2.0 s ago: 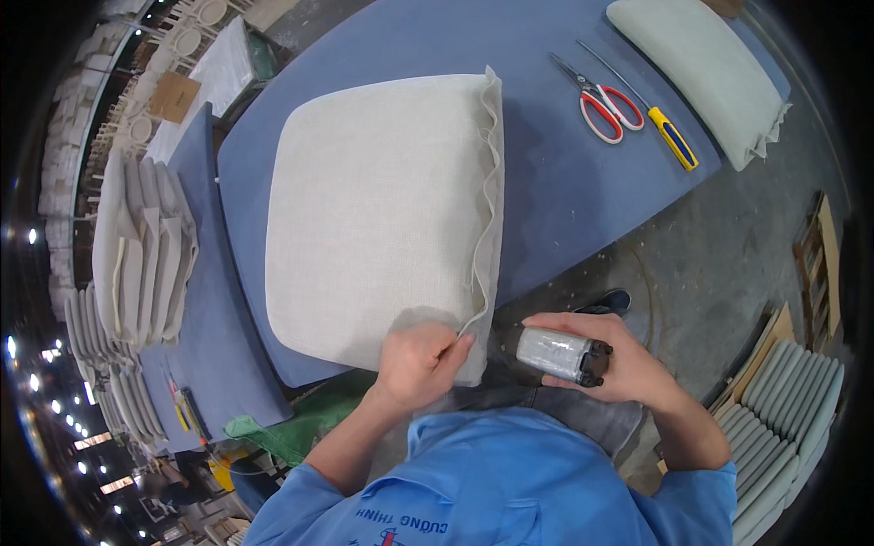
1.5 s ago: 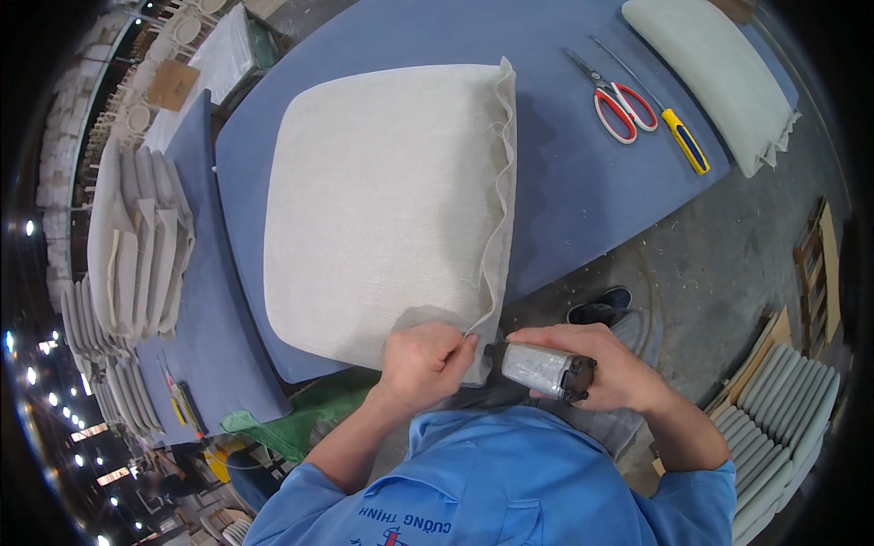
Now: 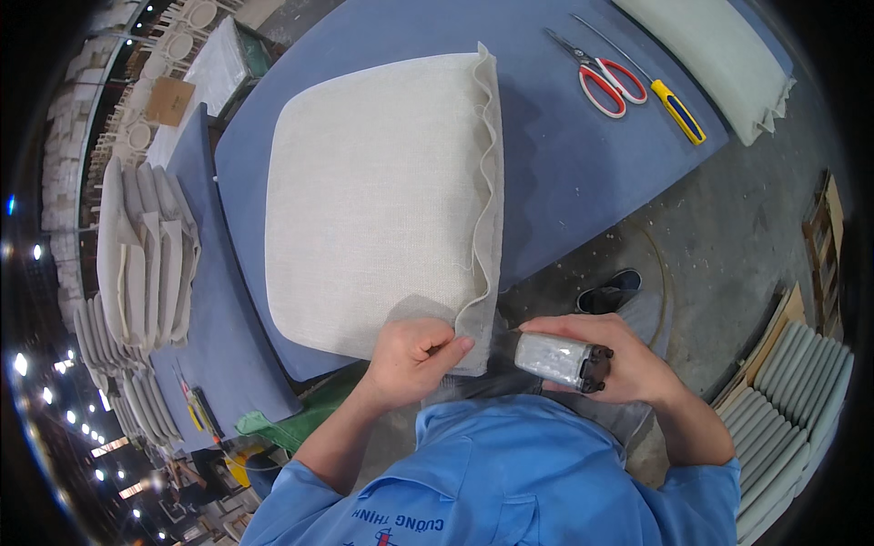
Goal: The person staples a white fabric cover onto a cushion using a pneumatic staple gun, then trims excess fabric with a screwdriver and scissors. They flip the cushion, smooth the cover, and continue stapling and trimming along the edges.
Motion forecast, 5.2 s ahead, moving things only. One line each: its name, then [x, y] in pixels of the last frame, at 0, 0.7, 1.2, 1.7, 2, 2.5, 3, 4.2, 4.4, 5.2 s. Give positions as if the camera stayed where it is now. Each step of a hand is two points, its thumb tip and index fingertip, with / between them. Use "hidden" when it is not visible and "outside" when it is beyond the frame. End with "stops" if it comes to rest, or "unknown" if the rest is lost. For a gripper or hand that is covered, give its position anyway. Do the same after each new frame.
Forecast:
white fabric-covered cushion: [385, 205] [381, 208] [382, 207] [381, 214] [379, 212] [379, 214] [377, 219] [376, 222] [351, 217] [254, 157]
silver pneumatic staple gun: [557, 360] [538, 365] [526, 365] [547, 371] [532, 373] [525, 376] [547, 384] [636, 283] [617, 210] [569, 131]
left hand: [470, 343]/[438, 359] [469, 341]/[443, 357] [473, 338]/[450, 353] [466, 338]/[440, 352] [468, 339]/[441, 351] [471, 336]/[450, 345] [470, 352]/[439, 365] [464, 329]/[433, 346] [395, 327]/[371, 359] [197, 293]/[205, 316]
right hand: [546, 386]/[528, 323] [535, 390]/[511, 330] [533, 383]/[502, 332] [540, 395]/[519, 336] [537, 397]/[505, 337] [529, 393]/[501, 338] [541, 405]/[517, 345] [603, 281]/[609, 238] [584, 177]/[583, 172] [479, 167]/[488, 135]

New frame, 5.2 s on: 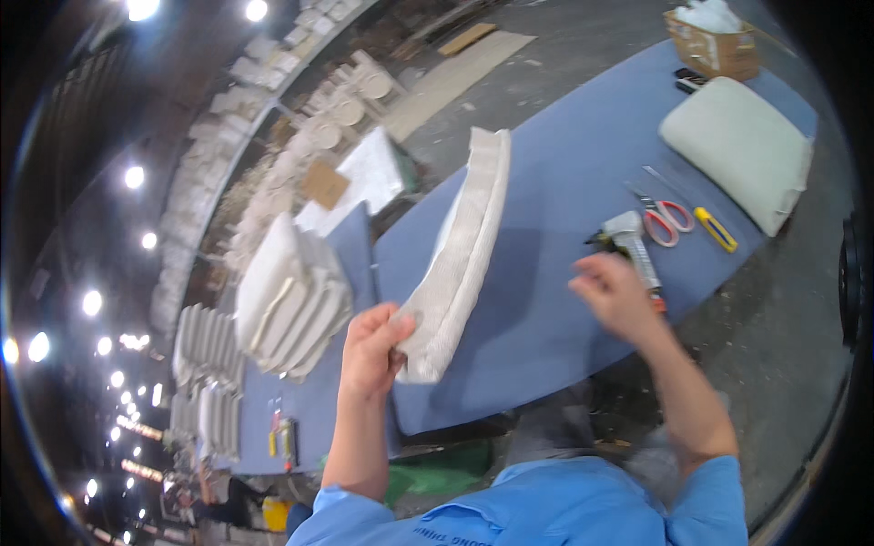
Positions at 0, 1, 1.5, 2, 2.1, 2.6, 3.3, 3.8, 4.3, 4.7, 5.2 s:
white fabric-covered cushion: [459, 257] [516, 306] [519, 304] [514, 303] [514, 303] [512, 307] [514, 303] stops
yellow-handled screwdriver: [698, 212] [692, 288] [644, 424] [655, 426] [656, 423] [636, 418] [651, 415] [655, 410] [655, 410] [660, 407] [704, 225]
left hand: [403, 317]/[401, 332] [552, 393]/[529, 407] [560, 395]/[534, 407] [561, 395]/[536, 407] [562, 394]/[537, 406] [561, 383]/[534, 397] [568, 386]/[542, 398] [566, 387]/[540, 399] [565, 386]/[539, 397] [565, 384]/[540, 397] [557, 376]/[533, 392]
right hand: [573, 285]/[580, 266] [693, 309]/[697, 287] [670, 440]/[668, 420] [679, 442]/[678, 421] [682, 437]/[681, 414] [654, 438]/[653, 416] [676, 434]/[679, 412] [684, 425]/[684, 403] [684, 424]/[682, 404] [687, 420]/[689, 399] [708, 247]/[716, 230]

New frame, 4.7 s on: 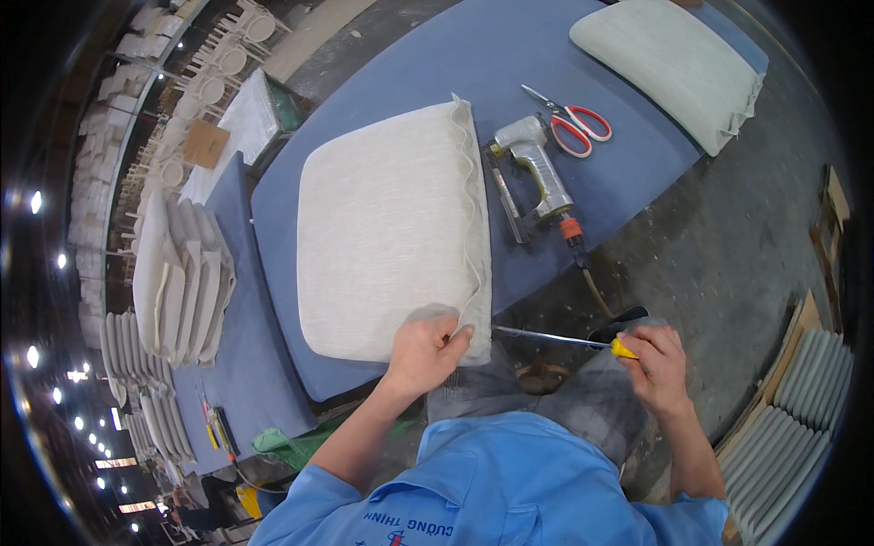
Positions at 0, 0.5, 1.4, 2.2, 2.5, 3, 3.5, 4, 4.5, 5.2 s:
white fabric-covered cushion: [395, 236] [394, 232] [405, 235] [403, 193] [310, 192] [323, 168] [380, 196] [386, 228] [323, 195] [230, 270]
silver pneumatic staple gun: [533, 175] [533, 175] [556, 165] [540, 198] [522, 179] [530, 176] stops
yellow-handled screwdriver: [590, 344] [632, 137] [622, 124] stops
left hand: [470, 328]/[442, 345] [456, 322]/[431, 343] [453, 330]/[422, 350] [363, 290]/[367, 283] [232, 237]/[251, 214] [277, 257]/[299, 250] [373, 298]/[379, 319] [379, 333]/[367, 365] [337, 343]/[252, 308] [188, 311]/[140, 301]
right hand: [624, 359]/[624, 337] [638, 163]/[647, 144] [555, 168]/[563, 138] [508, 175]/[521, 176] [508, 172]/[528, 159] [357, 353]/[358, 262] [423, 377]/[424, 318] [419, 350]/[413, 353] [314, 326]/[315, 330] [193, 255]/[166, 215]

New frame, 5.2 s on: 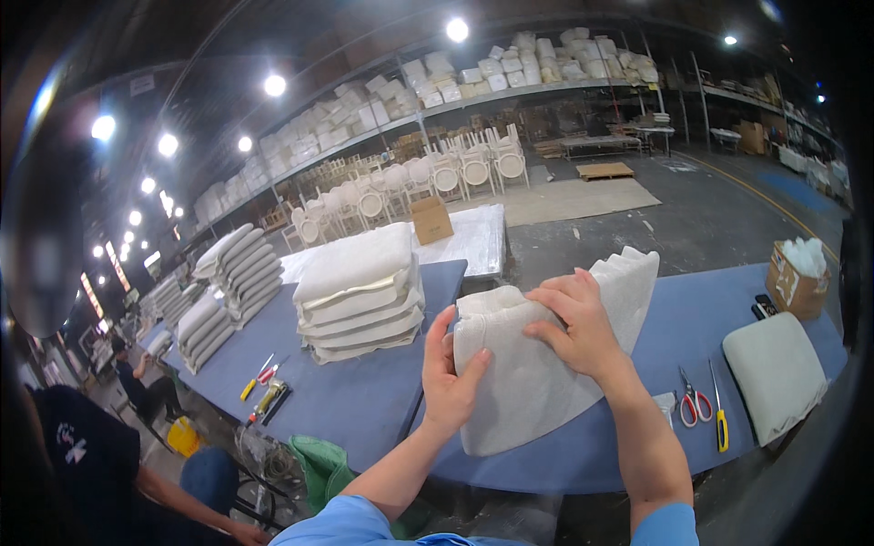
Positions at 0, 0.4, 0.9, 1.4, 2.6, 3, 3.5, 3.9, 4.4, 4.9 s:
white fabric-covered cushion: [544, 362] [522, 367] [512, 371] [526, 369] [535, 368] [536, 358] [552, 352] [555, 366] [564, 363] [571, 362]
left hand: [486, 351]/[450, 308] [440, 368]/[439, 350] [420, 358]/[432, 336] [442, 349]/[458, 347] [410, 368]/[432, 376] [417, 369]/[437, 375] [470, 316]/[460, 301] [614, 343]/[595, 312] [616, 337]/[589, 332] [581, 349]/[564, 338]
right hand: [527, 333]/[531, 299] [487, 360]/[485, 336] [496, 363]/[495, 340] [496, 349]/[492, 328] [504, 320]/[512, 292] [627, 236]/[611, 251] [637, 276]/[640, 261] [621, 331]/[631, 295] [634, 311]/[641, 308] [661, 296]/[662, 299]

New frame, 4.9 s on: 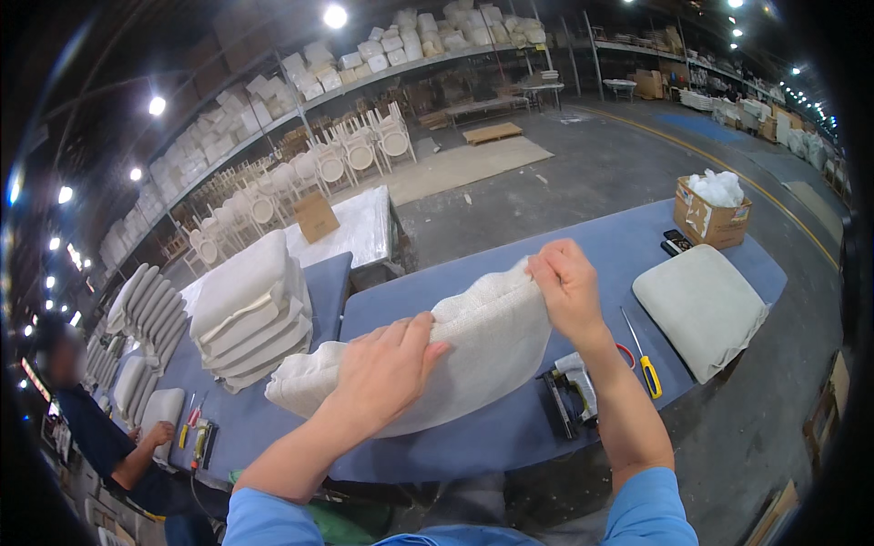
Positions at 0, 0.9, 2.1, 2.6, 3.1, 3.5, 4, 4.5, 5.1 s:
white fabric-covered cushion: [437, 358] [418, 358] [408, 358] [425, 352] [408, 357] [388, 351] [388, 345] [383, 344] [407, 336]
left hand: [442, 344]/[422, 334] [422, 331]/[396, 332] [405, 319]/[382, 321] [301, 342]/[289, 322] [337, 318]/[321, 331] [292, 299]/[306, 325] [295, 311]/[298, 335] [322, 308]/[319, 319] [334, 315]/[321, 332]
right hand: [532, 265]/[535, 268] [492, 239]/[509, 263] [521, 239]/[521, 253] [528, 236]/[529, 251] [519, 241]/[520, 256] [413, 272]/[426, 264] [422, 263]/[441, 269] [458, 252]/[453, 231] [464, 244]/[481, 256]

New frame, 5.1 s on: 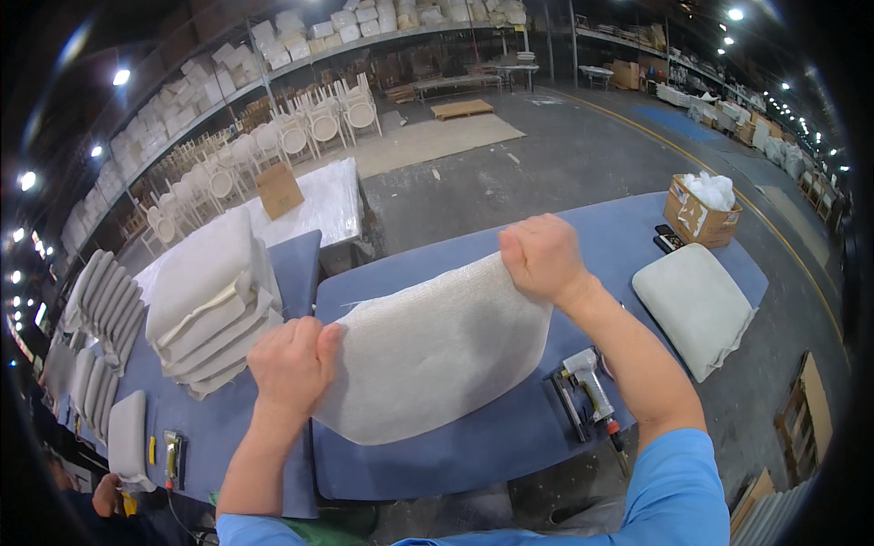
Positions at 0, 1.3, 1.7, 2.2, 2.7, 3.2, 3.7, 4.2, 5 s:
white fabric-covered cushion: [430, 348] [425, 342] [427, 368] [418, 405] [424, 402] [440, 402] [456, 406] [455, 405] [448, 400]
silver pneumatic staple gun: [584, 390] [584, 390] [584, 390] [584, 390] [588, 365] [605, 323] [637, 451] [550, 507] [509, 519]
left hand: [333, 322]/[315, 344] [277, 277]/[296, 297] [232, 379]/[260, 359] [305, 461]/[322, 448] [340, 458]/[347, 453] [396, 480]/[403, 471] [443, 478]/[424, 484] [463, 489]/[442, 490] [465, 491]/[446, 493]
right hand: [498, 234]/[514, 248] [523, 169]/[519, 190] [577, 223]/[567, 234] [526, 365]/[520, 353] [589, 360]/[602, 345] [606, 312]/[621, 297] [617, 467]/[627, 439] [533, 525]/[532, 487] [502, 535]/[498, 496]

